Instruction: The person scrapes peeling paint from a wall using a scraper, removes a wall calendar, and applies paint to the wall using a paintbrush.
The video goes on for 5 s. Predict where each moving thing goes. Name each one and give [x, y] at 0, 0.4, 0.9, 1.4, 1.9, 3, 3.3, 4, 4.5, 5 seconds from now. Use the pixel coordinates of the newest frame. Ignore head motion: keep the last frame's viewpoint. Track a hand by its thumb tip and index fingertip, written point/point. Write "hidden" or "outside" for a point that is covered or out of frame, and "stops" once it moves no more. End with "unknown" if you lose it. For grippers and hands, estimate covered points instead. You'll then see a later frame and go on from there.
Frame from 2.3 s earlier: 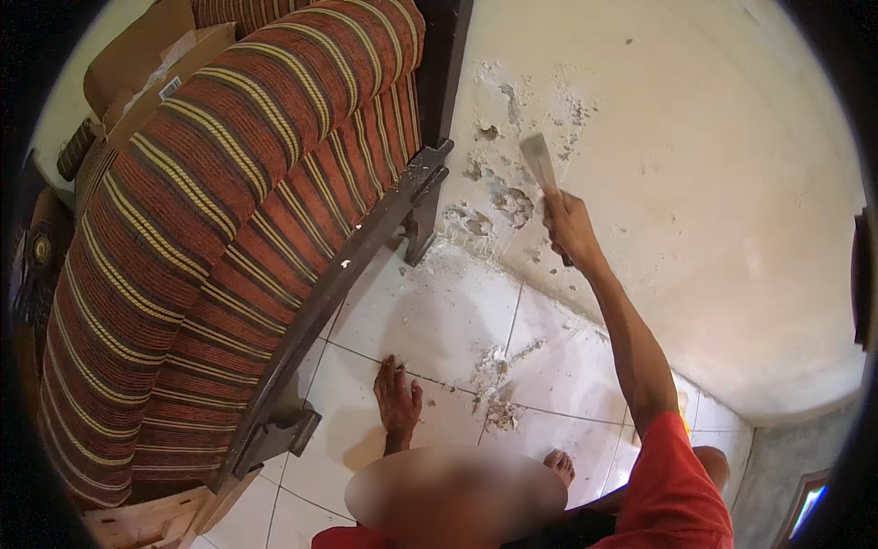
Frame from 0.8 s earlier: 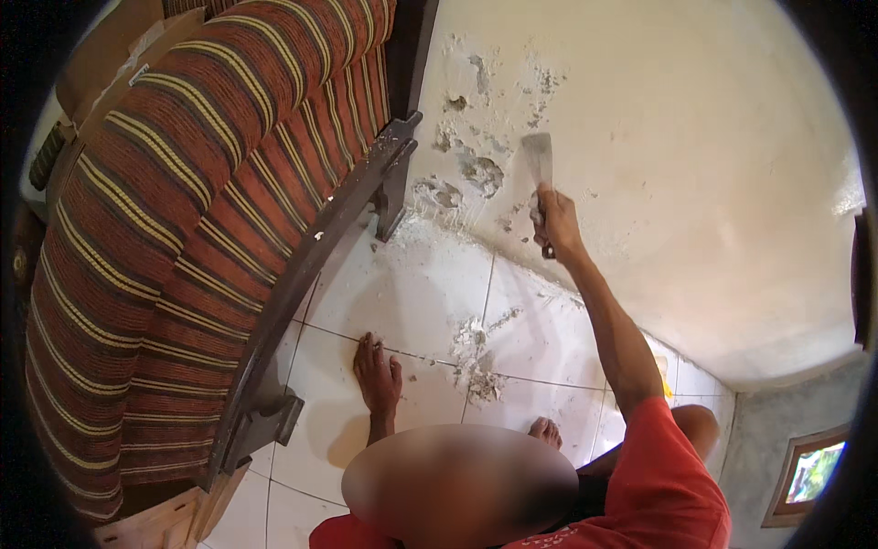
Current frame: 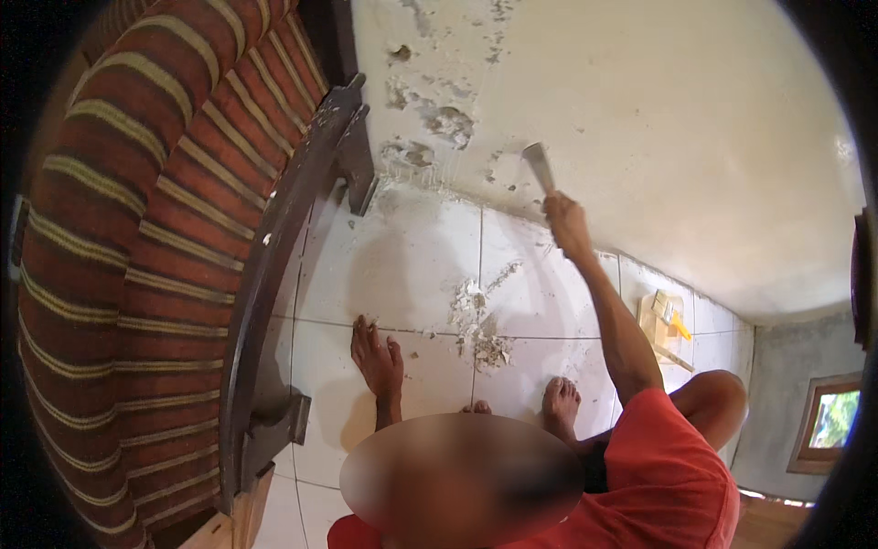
metal scraper with black handle: [549, 189] [633, 191] [636, 189] [603, 140] [667, 203] hidden hidden hidden hidden hidden
left hand: [389, 339]/[373, 324] [407, 335]/[389, 319] [417, 334]/[402, 317] [446, 329]/[420, 314] [436, 325]/[419, 309] [437, 399]/[409, 377] [429, 406]/[399, 380] [403, 405]/[367, 377] [406, 420]/[369, 392] [437, 418]/[395, 396]
right hand: [551, 193]/[547, 212] [639, 194]/[627, 215] [644, 187]/[632, 205] [612, 151]/[606, 154] [674, 213]/[676, 215] unknown

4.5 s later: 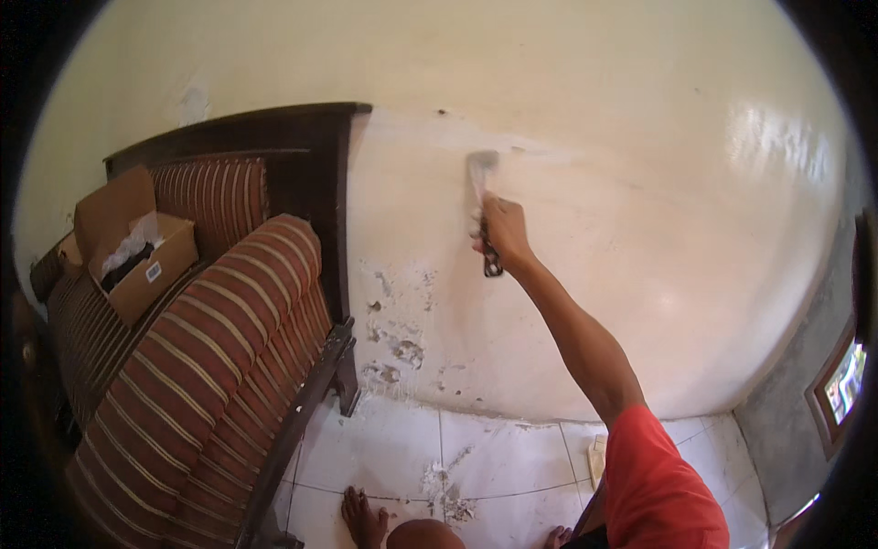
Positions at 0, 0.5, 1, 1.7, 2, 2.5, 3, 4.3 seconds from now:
metal scraper with black handle: [486, 209] [632, 155] [655, 217] [667, 190] [626, 259] [619, 311] [645, 280] [683, 140]
left hand: [386, 510]/[362, 491] [405, 502]/[379, 485] [415, 499]/[390, 480] [421, 497]/[398, 479] [415, 489]/[392, 474] [438, 501]/[418, 487] [445, 491]/[428, 479] [505, 442]/[497, 436]
right hand: [486, 190]/[480, 217] [630, 138]/[624, 151] [656, 201]/[645, 221] [669, 168]/[660, 183] [625, 245]/[623, 269] [625, 297]/[616, 318] [651, 269]/[639, 286] [690, 121]/[679, 140]

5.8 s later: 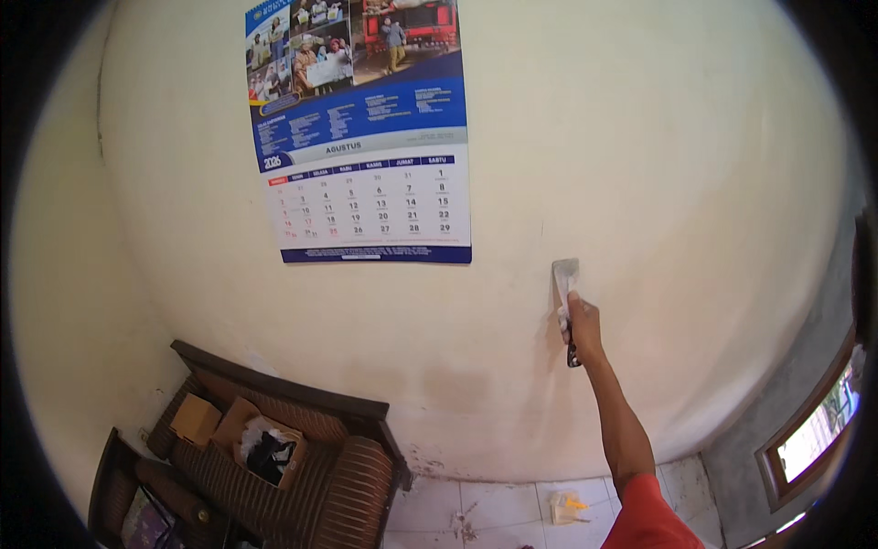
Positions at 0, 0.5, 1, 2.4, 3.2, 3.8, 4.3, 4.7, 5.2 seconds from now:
metal scraper with black handle: [568, 307] [551, 209] [521, 180] [469, 191] outside hidden hidden hidden hidden
blue and white wall calendar: [362, 130] [362, 130] [362, 130] [363, 116] [371, 121] [346, 98] [309, 65] [344, 84] [412, 129]
left hand: [423, 501]/[423, 502] [406, 468]/[406, 469] [367, 435]/[367, 436] [227, 49]/[227, 53] [240, 29]/[241, 32] [225, 17]/[228, 18] [173, 4]/[175, 2] [226, 13]/[230, 12] [313, 19]/[316, 20]
right hand: [570, 288]/[560, 310] [553, 197]/[543, 220] [524, 167]/[511, 192] [473, 173]/[466, 196] outside unknown

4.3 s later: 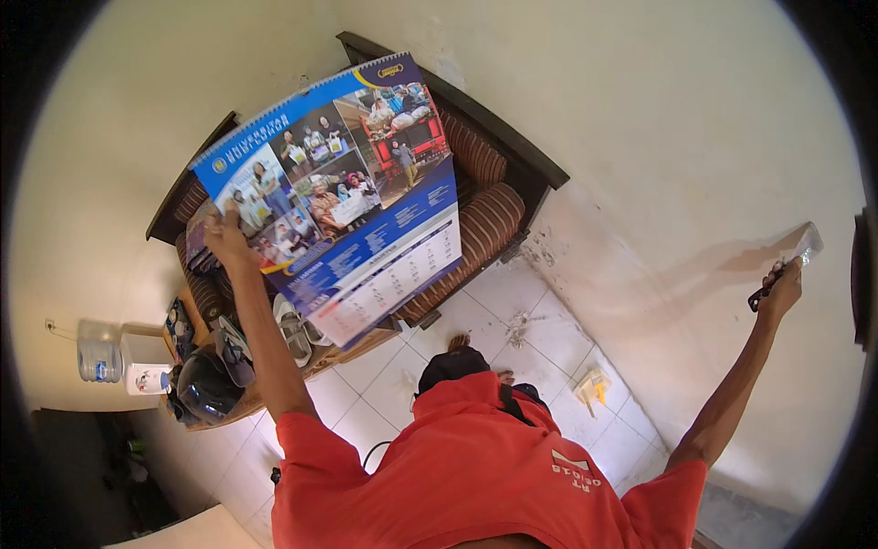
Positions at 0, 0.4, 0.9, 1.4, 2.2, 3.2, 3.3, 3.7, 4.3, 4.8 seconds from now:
metal scraper with black handle: [786, 264] [759, 349] [759, 267] [681, 291] [743, 343] [650, 341] [609, 366] [563, 409] [472, 361] [472, 361]
blue and white wall calendar: [350, 206] [339, 201] [392, 203] [441, 218] [461, 236] [394, 226] stops
paintbrush with yellow handle: [598, 387] [598, 387] [598, 387] [598, 387] [598, 387] [598, 387] [598, 387] [598, 387] [598, 387] [542, 396]
left hand: [234, 201]/[230, 198] [253, 186]/[252, 183] [332, 164]/[322, 161] [448, 238]/[437, 210] [488, 284]/[487, 273] [487, 379]/[480, 371] [503, 391]/[494, 382] [525, 418]/[520, 406] [515, 384]/[514, 381] [500, 383]/[501, 380]
right hand: [795, 257]/[783, 260] [775, 348]/[760, 347] [771, 264]/[757, 268] [693, 282]/[679, 287] [756, 339]/[744, 343] [651, 348]/[646, 349] [612, 360]/[608, 361] [562, 413]/[563, 409] [554, 398]/[557, 396] [543, 402]/[545, 401]

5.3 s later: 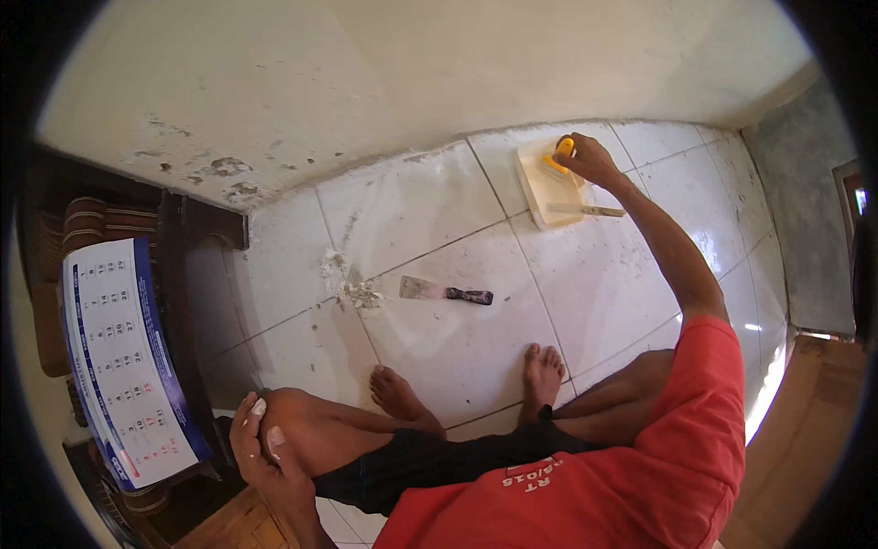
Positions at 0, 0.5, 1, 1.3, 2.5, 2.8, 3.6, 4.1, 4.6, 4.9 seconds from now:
paintbrush with yellow handle: [561, 154] [580, 152] [604, 155] [581, 192] hidden [41, 276] [40, 286] hidden hidden hidden
left hand: [271, 431]/[256, 404] [293, 416]/[278, 389] [271, 420]/[258, 396] [299, 406]/[284, 382] [128, 449]/[124, 438] [129, 454]/[124, 443] [119, 452]/[114, 439] [92, 462]/[88, 450] [94, 468]/[89, 455] [97, 430]/[94, 419]
right hand: [557, 156]/[563, 148] [568, 151]/[577, 153] [607, 147]/[604, 147] [601, 179]/[598, 177] unknown

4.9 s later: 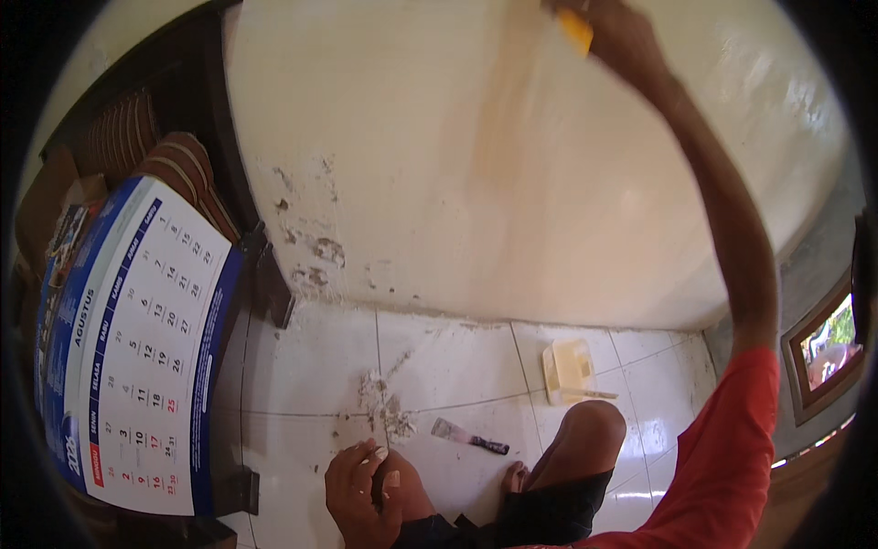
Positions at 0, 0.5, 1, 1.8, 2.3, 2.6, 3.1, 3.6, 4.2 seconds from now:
paintbrush with yellow handle: [572, 26] [466, 295] [483, 265] [471, 299] [476, 322] [474, 313] [502, 316] [509, 294] [460, 288]
left hand: [390, 473]/[379, 456] [408, 468]/[399, 453] [412, 434]/[404, 420] [418, 423]/[409, 408] [435, 419]/[423, 406] [460, 398]/[450, 388] [455, 382]/[444, 373] [454, 330]/[443, 329] [448, 316]/[441, 310]
right hand: [567, 23]/[547, 5] [473, 301]/[464, 293] [491, 277]/[480, 270] [475, 311]/[467, 305] [481, 333]/[474, 324] [472, 325]/[468, 318] [499, 326]/[496, 319] [507, 304]/[503, 296] [469, 296]/[464, 290]

